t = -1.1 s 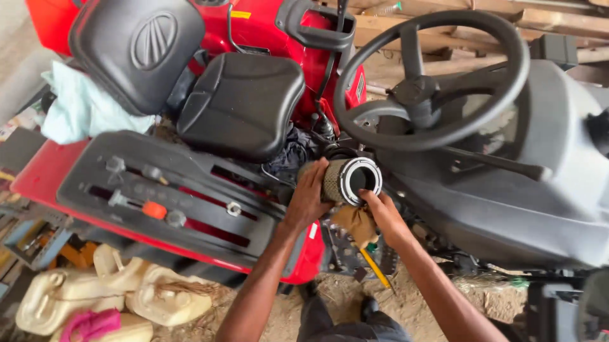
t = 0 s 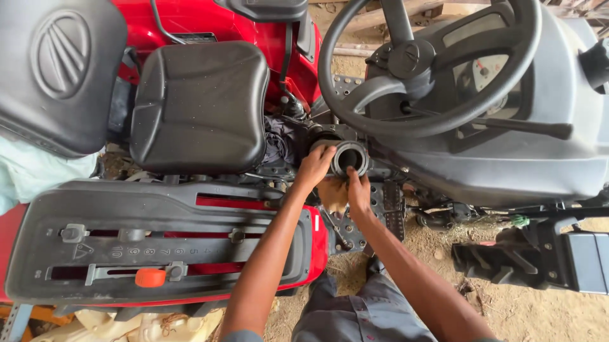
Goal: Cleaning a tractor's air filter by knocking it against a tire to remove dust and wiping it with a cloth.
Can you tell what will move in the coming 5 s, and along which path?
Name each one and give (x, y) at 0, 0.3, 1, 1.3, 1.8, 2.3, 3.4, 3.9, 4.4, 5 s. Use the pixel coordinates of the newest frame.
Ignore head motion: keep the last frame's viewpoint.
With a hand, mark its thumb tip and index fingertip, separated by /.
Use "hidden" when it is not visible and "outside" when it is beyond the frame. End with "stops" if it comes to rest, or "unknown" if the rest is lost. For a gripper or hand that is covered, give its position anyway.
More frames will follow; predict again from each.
large cylindrical air filter: (348, 159) (331, 141) (323, 135) (316, 139) (316, 137) (316, 138) (306, 146) (313, 153) stops
tan cloth: (333, 193) (331, 178) (325, 174) (323, 177) (322, 179) (317, 177) (303, 190) (342, 195) outside outside
left hand: (333, 147)/(329, 147) (324, 142)/(307, 134) (318, 138)/(304, 135) (305, 137)/(297, 141) (305, 136)/(297, 139) (306, 136)/(296, 137) (289, 152)/(272, 137) (340, 199)/(330, 180) (508, 322)/(509, 325) outside
right hand: (351, 169)/(350, 165) (334, 152)/(334, 154) (329, 151)/(329, 153) (321, 159)/(323, 156) (321, 160)/(325, 152) (320, 157)/(322, 157) (306, 172)/(305, 170) (351, 210)/(344, 181) outside/(528, 338) outside

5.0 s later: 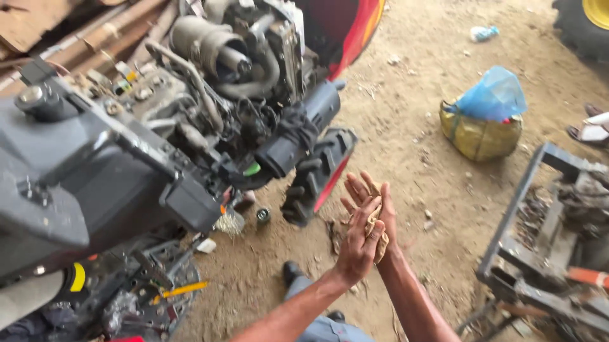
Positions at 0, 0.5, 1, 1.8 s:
tan cloth: (377, 231) (280, 124) (253, 103) (293, 128)
slim white inner filter: (234, 61) (234, 61) (224, 73) (237, 90)
left hand: (377, 223)/(376, 206) (260, 101)/(265, 101) (234, 79)/(238, 86) (268, 114)/(266, 118)
right hand: (389, 187)/(363, 174) (315, 127)/(304, 130) (287, 89)/(281, 96) (284, 121)/(271, 123)

